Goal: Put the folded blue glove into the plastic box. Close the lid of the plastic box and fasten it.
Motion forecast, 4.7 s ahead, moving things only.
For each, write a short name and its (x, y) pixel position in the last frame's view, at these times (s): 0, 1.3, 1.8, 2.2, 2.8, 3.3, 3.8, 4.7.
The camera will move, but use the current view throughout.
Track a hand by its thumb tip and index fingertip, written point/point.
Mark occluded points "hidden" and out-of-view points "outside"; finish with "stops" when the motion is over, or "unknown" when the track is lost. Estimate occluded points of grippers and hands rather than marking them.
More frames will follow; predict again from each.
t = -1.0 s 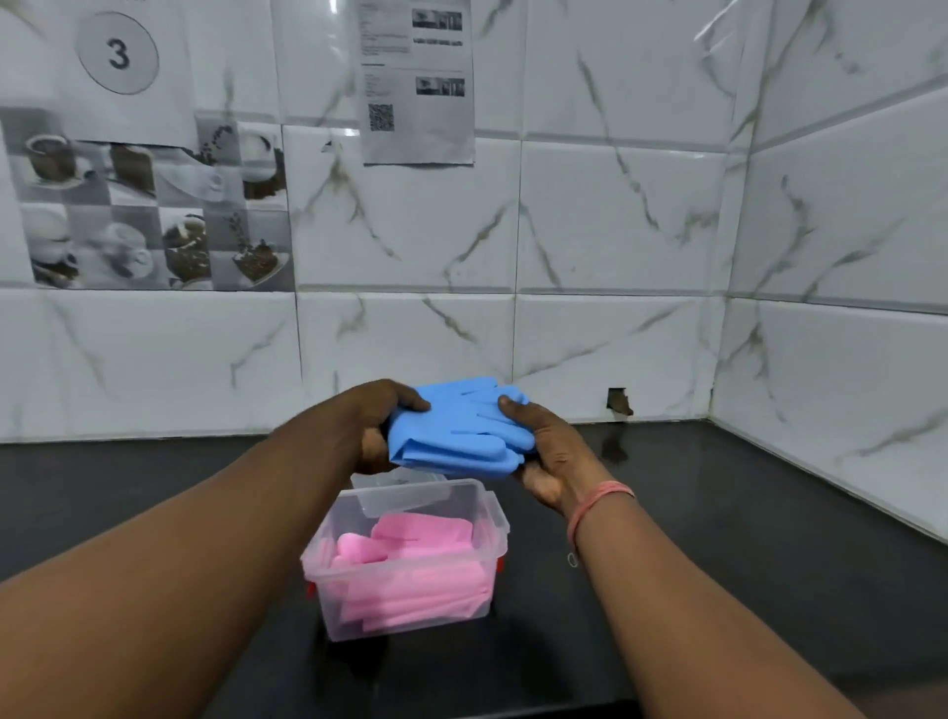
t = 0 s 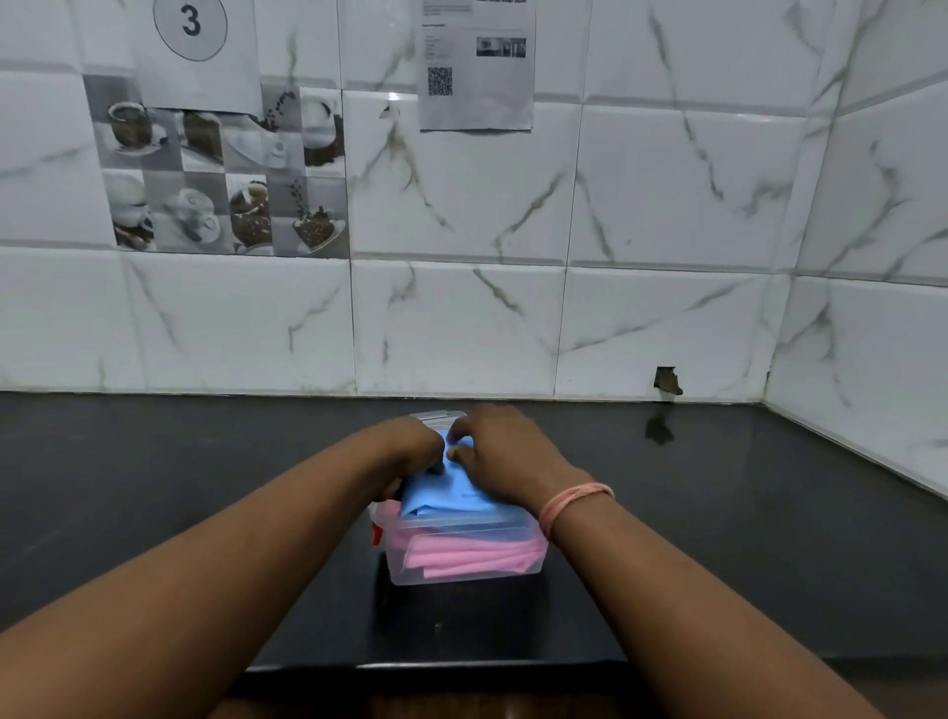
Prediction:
clear plastic lid: (438, 422) (438, 422) (438, 422) (438, 422) (438, 422) (438, 422) (436, 430) (449, 342)
left hand: (431, 470)/(432, 472) (436, 513)/(425, 482) (426, 522)/(425, 481) (412, 517)/(410, 475) (408, 517)/(414, 470) (424, 473)/(416, 464) (355, 441)/(370, 460) (357, 412)/(369, 427)
right hand: (449, 449)/(448, 438) (503, 477)/(502, 475) (501, 497)/(503, 485) (491, 507)/(506, 495) (475, 515)/(475, 478) (458, 482)/(476, 469) (484, 443)/(471, 438) (505, 321)/(503, 332)

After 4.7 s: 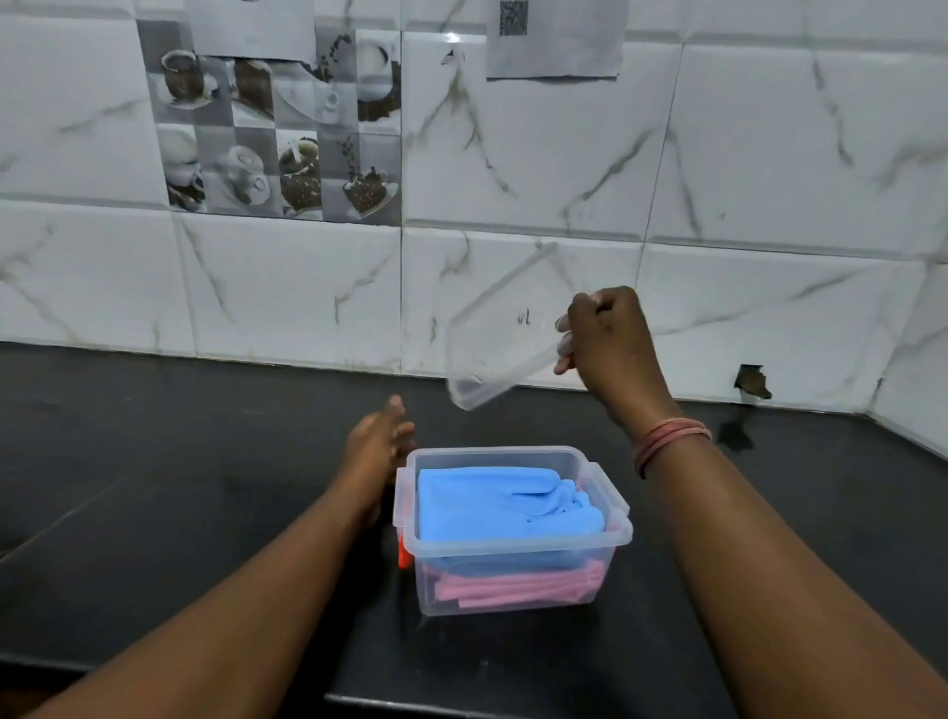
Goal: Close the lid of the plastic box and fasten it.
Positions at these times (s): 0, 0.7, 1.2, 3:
folded blue glove: (504, 507) (502, 506) (504, 510) (517, 393)
clear plastic box with red latches: (511, 546) (508, 548) (508, 552) (521, 416)
clear plastic lid: (511, 326) (504, 488) (505, 495) (522, 377)
left hand: (400, 399)/(413, 416) (415, 481)/(447, 460) (416, 475)/(421, 453) (465, 386)/(454, 384)
right hand: (580, 305)/(576, 317) (595, 455)/(610, 496) (603, 488)/(607, 523) (589, 385)/(587, 380)

